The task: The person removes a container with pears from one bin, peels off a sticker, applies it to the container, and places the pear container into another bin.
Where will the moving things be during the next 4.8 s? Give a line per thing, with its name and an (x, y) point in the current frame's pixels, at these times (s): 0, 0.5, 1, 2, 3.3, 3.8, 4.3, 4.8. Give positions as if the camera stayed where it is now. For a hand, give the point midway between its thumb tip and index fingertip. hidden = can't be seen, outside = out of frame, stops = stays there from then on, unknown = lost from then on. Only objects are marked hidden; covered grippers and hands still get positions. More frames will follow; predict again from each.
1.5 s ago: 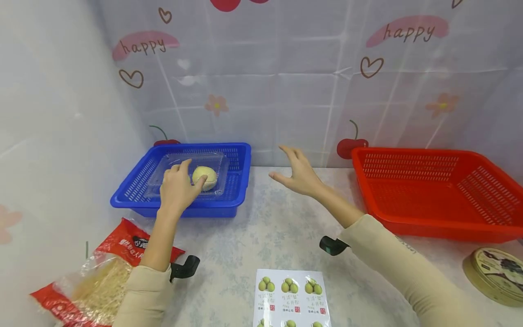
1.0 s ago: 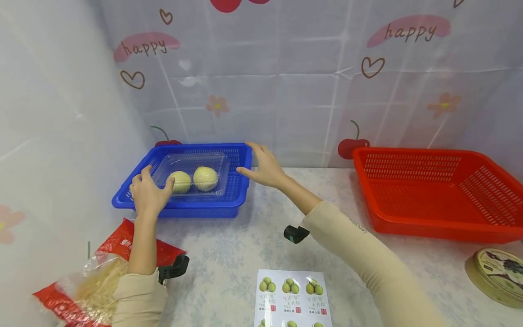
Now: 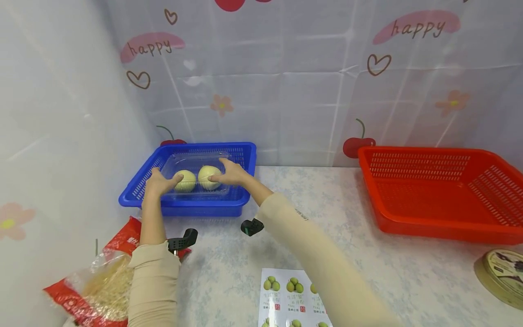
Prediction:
clear plastic container of pears: (196, 174) (196, 173) (196, 173) (192, 163) (212, 150) (237, 151) (263, 152) (283, 156)
left hand: (168, 171) (166, 173) (167, 176) (158, 161) (175, 151) (198, 155) (224, 157) (245, 161)
right hand: (217, 168) (219, 170) (223, 168) (224, 158) (251, 148) (278, 148) (306, 150) (329, 153)

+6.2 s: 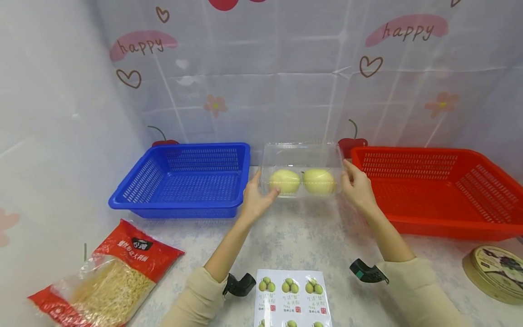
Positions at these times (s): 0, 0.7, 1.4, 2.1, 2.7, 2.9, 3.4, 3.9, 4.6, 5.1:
clear plastic container of pears: (302, 171) (298, 180) (297, 187) stops
pear label sticker: (291, 295) (291, 295) (291, 295) (291, 295) (291, 295) (291, 295) (291, 295) (291, 295) (290, 296) (291, 284)
left hand: (272, 178) (272, 186) (272, 190) (272, 196) (274, 213) (277, 224) (288, 263) (284, 278) (283, 281) (285, 263)
right hand: (347, 166) (340, 176) (338, 180) (337, 182) (336, 209) (338, 218) (317, 243) (309, 270) (307, 276) (311, 264)

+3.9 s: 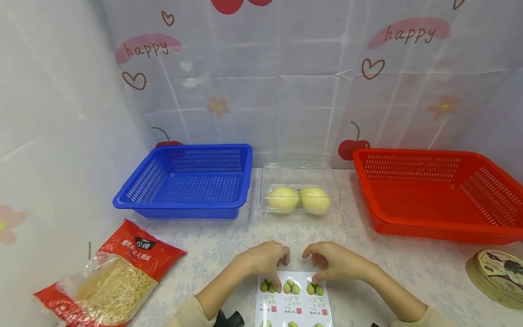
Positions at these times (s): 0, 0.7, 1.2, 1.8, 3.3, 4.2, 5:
sheet of pear stickers: (293, 302) (293, 302) (294, 297) (296, 270) (298, 263) (298, 263) (294, 270)
pear label sticker: (292, 296) (291, 297) (292, 284) (294, 251) (296, 243) (296, 242) (294, 247)
left hand: (285, 279) (284, 282) (286, 264) (291, 234) (291, 223) (288, 224) (293, 227)
right hand: (310, 271) (308, 277) (312, 265) (309, 233) (302, 228) (302, 231) (307, 226)

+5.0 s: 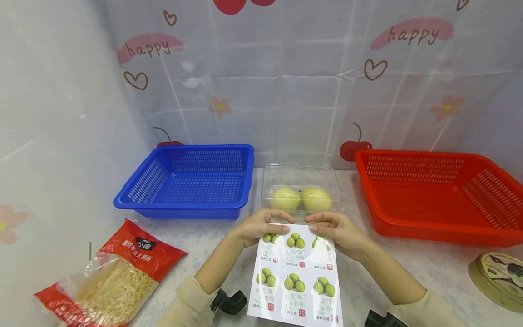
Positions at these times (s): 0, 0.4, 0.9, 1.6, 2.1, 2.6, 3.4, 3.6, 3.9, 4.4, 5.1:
right hand: (309, 227) (310, 224) (308, 224) (298, 236) (301, 238) (303, 238) (304, 242) (305, 243) (303, 244) stops

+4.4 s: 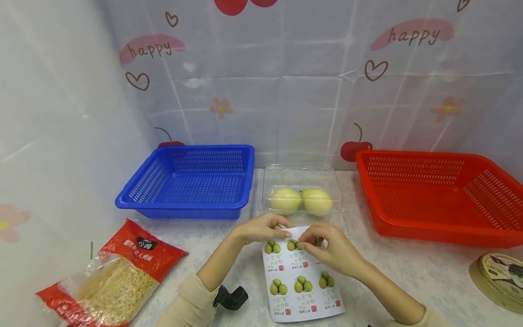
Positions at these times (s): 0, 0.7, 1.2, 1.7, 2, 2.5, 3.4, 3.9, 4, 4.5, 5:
pear label sticker: (297, 252) (296, 254) (294, 255) (294, 255) (296, 253) (301, 246) (302, 223) (299, 207) (298, 203) (300, 184) (302, 178)
left hand: (295, 237) (295, 237) (294, 237) (294, 238) (295, 238) (294, 227) (293, 214) (293, 199) (293, 194) (295, 177) (297, 171)
right hand: (303, 246) (302, 247) (301, 250) (302, 249) (302, 246) (307, 239) (310, 215) (308, 200) (308, 196) (310, 178) (310, 172)

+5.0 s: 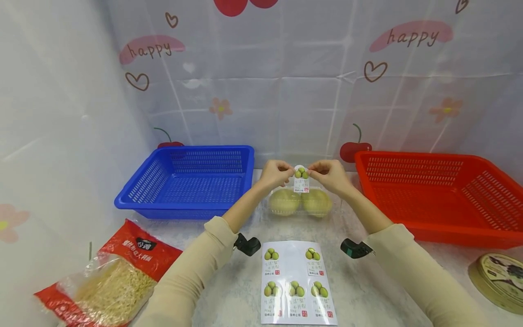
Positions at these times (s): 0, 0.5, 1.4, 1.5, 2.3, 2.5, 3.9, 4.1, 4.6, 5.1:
left hand: (297, 172) (295, 174) (295, 176) (295, 177) (298, 182) (297, 181) (298, 183) (297, 185) (294, 190) (282, 183)
right hand: (310, 173) (308, 173) (309, 176) (309, 176) (308, 182) (307, 182) (306, 186) (308, 187) (320, 190) (332, 185)

